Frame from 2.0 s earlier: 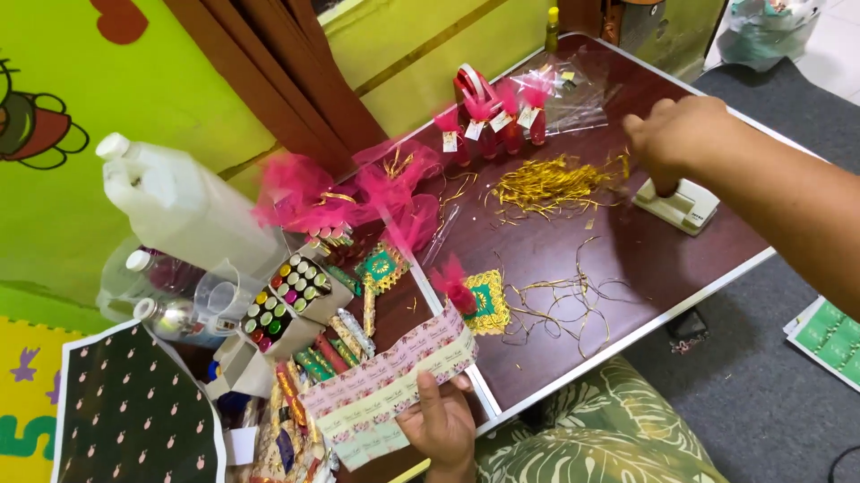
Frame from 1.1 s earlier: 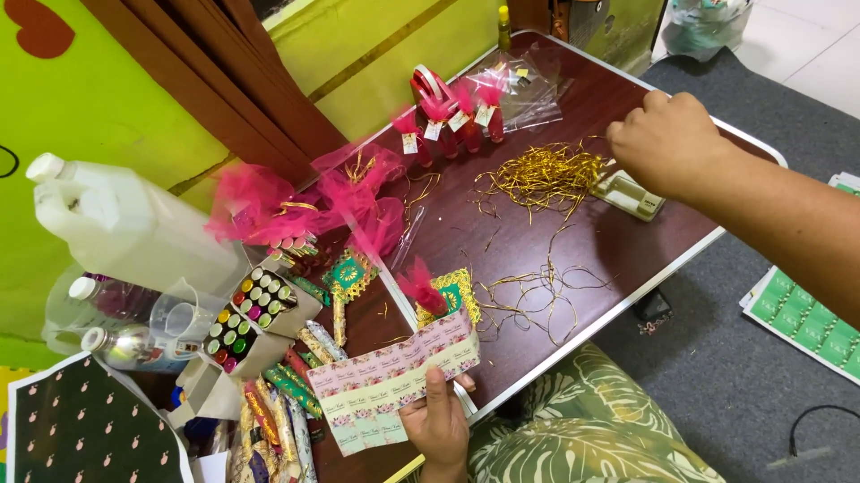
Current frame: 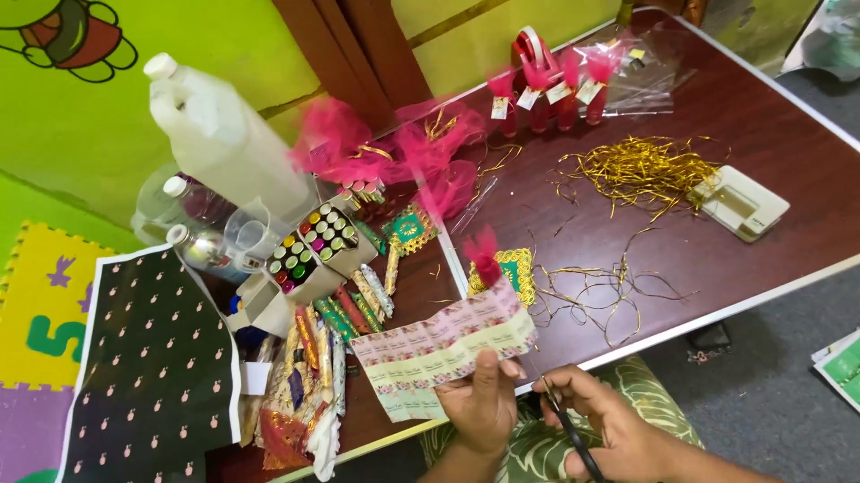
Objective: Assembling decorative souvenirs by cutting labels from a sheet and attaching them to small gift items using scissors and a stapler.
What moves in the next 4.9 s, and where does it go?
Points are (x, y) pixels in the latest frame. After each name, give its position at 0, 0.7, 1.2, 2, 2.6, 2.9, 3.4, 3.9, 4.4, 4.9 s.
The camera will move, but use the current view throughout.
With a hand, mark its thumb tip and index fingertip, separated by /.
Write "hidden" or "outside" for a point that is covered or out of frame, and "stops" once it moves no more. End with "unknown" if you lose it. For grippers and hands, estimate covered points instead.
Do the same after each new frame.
floral label sheet: (441, 349) (471, 366) (475, 368) stops
black and pink scissors: (566, 424) (584, 416) (588, 417) (587, 413) (579, 407) (576, 405) (575, 401) (573, 397) stops
left hand: (490, 357)/(477, 341) (532, 366)/(542, 388) (539, 371)/(546, 395) (542, 375)/(552, 402) (540, 375)/(548, 399) (539, 372)/(544, 394) (540, 371)/(542, 391) (539, 371)/(545, 395) (538, 369)/(544, 395) (536, 370)/(534, 385)
right hand: (565, 461)/(535, 390) (584, 446)/(558, 380) (587, 446)/(554, 383) (589, 444)/(559, 396) (573, 446)/(565, 396) (571, 444)/(568, 395) (569, 441)/(569, 394) (565, 433)/(568, 395) (562, 429)/(567, 393) (560, 424)/(563, 393)

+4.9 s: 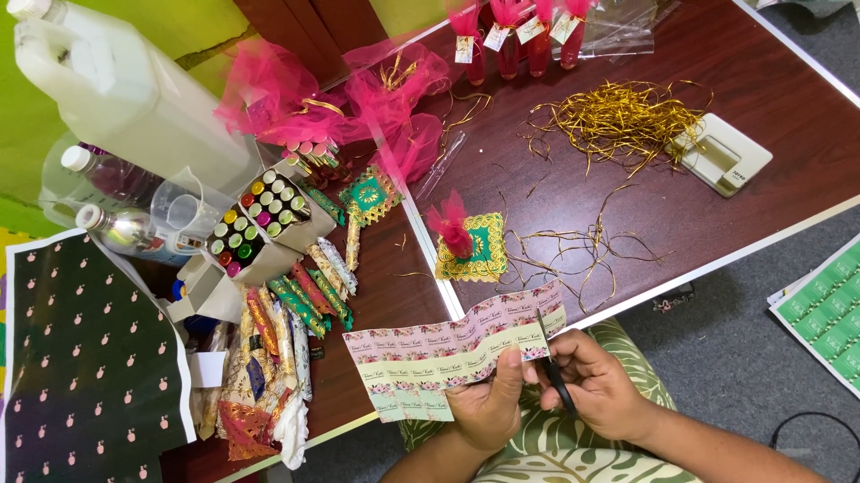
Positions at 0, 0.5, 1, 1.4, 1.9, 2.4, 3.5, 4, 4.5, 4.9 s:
floral label sheet: (453, 353) (392, 282) (522, 273) (533, 268) (534, 280) (536, 280) (553, 271) (566, 274) (571, 268) (565, 262)
black and pink scissors: (552, 366) (608, 390) (627, 396) (631, 393) (628, 394) (624, 393) (607, 367) (603, 361) (602, 355) (598, 349)
left hand: (516, 349)/(515, 366) (454, 303)/(455, 330) (522, 306)/(529, 275) (532, 309)/(539, 281) (531, 311)/(539, 281) (534, 310)/(541, 281) (560, 317)/(567, 291) (564, 313)/(573, 287) (567, 307)/(576, 279) (569, 303)/(575, 276)
right hand: (540, 398)/(544, 365) (601, 421)/(569, 371) (644, 442)/(581, 383) (648, 433)/(578, 380) (646, 437)/(570, 371) (641, 437)/(575, 380) (613, 411)/(579, 363) (605, 402)/(582, 362) (598, 394)/(584, 359) (595, 386)/(582, 351)

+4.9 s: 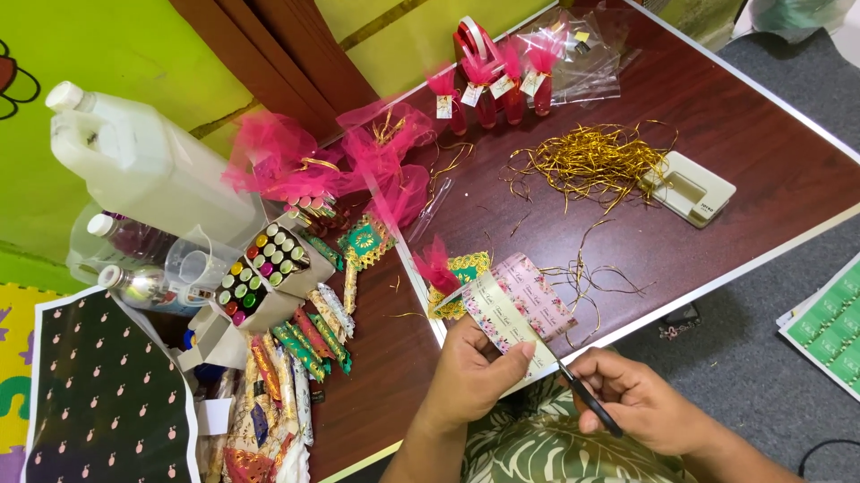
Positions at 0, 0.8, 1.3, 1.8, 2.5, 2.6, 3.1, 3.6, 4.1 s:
floral label sheet: (513, 309) (532, 266) (512, 260) stops
black and pink scissors: (575, 385) (686, 317) (569, 252) (555, 244) (552, 238) stops
small pale yellow label: hidden hidden (582, 351) (428, 340) (474, 339) (476, 344) (477, 342) stops
left hand: (536, 343)/(542, 316) (567, 292)/(541, 278) (578, 341)/(543, 299) (422, 343)/(422, 338) (469, 342)/(465, 345) (473, 345)/(469, 347) (467, 350)/(471, 354) (463, 351)/(466, 355) (470, 346)/(469, 342)
right hand: (578, 422)/(566, 387) (677, 357)/(664, 322) (561, 275)/(566, 237) (568, 266)/(577, 248) (487, 348)/(477, 324) (471, 357)/(467, 346) (482, 352)/(499, 357) (475, 353)/(494, 359) (685, 184)/(714, 177)

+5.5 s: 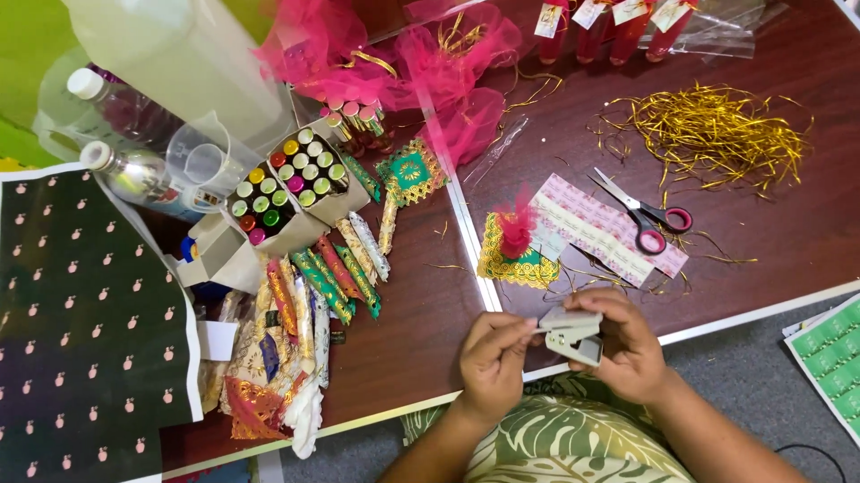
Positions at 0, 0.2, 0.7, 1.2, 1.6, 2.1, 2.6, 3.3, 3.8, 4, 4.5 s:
beige hole punch: (572, 335) (569, 333) (568, 328) (567, 326) (567, 323) (567, 322) (573, 320) (568, 327) (696, 246) (762, 221) (770, 215)
small pale yellow label: (539, 326) hidden hidden hidden hidden hidden hidden hidden (510, 307) (516, 307) (475, 302)
left hand: (528, 337)/(532, 323) (528, 335)/(530, 321) (531, 334)/(532, 317) (531, 335)/(532, 318) (529, 333)/(533, 318) (526, 333)/(532, 316) (526, 332)/(539, 316) (524, 328)/(530, 313) (504, 319)/(500, 308) (508, 317)/(505, 308) (472, 316)/(468, 309)
right hand: (571, 364)/(586, 304) (566, 367)/(581, 306) (560, 366)/(578, 307) (565, 360)/(583, 311) (572, 347)/(582, 312) (571, 346)/(582, 311) (582, 338)/(582, 319) (564, 360)/(575, 304) (702, 253)/(735, 223) (773, 214)/(801, 195) (770, 207)/(790, 201)

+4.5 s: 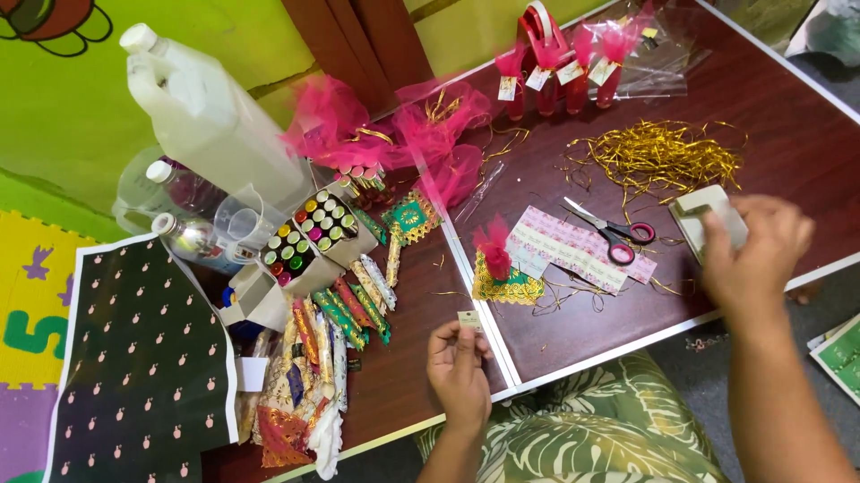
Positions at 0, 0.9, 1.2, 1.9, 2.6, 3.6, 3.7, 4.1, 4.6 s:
small pale yellow label: (468, 321) (470, 326) (478, 329) (477, 327) (489, 329) (496, 340) stops
gold twist tie: hidden hidden (493, 311) (493, 329) (499, 341) stops
left hand: (465, 333)/(462, 327) (469, 339)/(463, 335) (478, 341)/(472, 337) (476, 336)/(470, 332) (486, 334)/(481, 330) (492, 349)/(491, 344) stops
right hand: (708, 216)/(726, 209) (500, 307)/(504, 311) (496, 315)/(499, 316) (498, 341)/(501, 346) (498, 352)/(495, 349) (504, 343)/(504, 339) stops

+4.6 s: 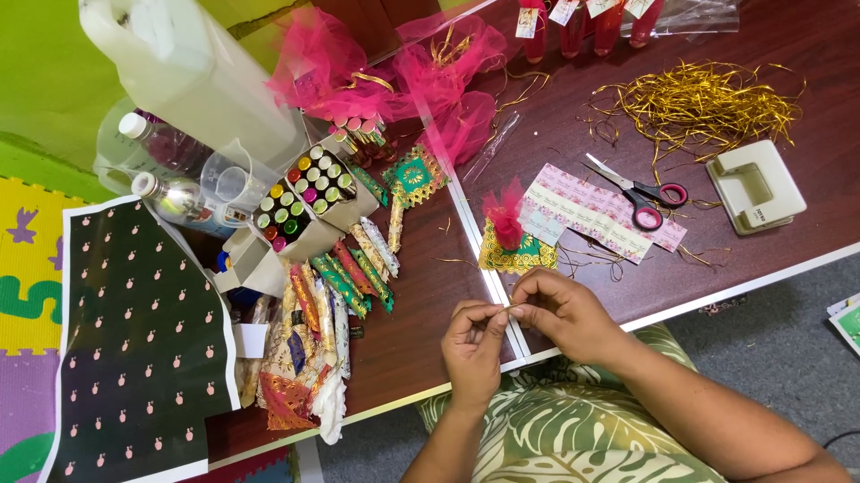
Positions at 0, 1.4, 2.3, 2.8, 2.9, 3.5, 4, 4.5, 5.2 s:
small pale yellow label: (507, 309) (500, 236) hidden hidden hidden hidden hidden hidden hidden
gold twist tie: (511, 309) (564, 288) (541, 280) (528, 244) (524, 240) (523, 237) (522, 227) (520, 224) (509, 221)
left hand: (502, 314)/(501, 310) (496, 242)/(492, 244) (510, 232)/(512, 243) (512, 245)/(512, 242) (511, 244)/(511, 240) (499, 235)/(509, 230) (496, 229)/(504, 222) (493, 230)/(504, 220) (484, 232)/(501, 217)
right hand: (514, 310)/(517, 307) (583, 287)/(569, 281) (557, 296)/(549, 294) (546, 246)/(535, 236) (536, 244)/(529, 221) (547, 248)/(546, 237) (543, 229)/(540, 234) (540, 224)/(538, 231) (520, 223)/(516, 228)

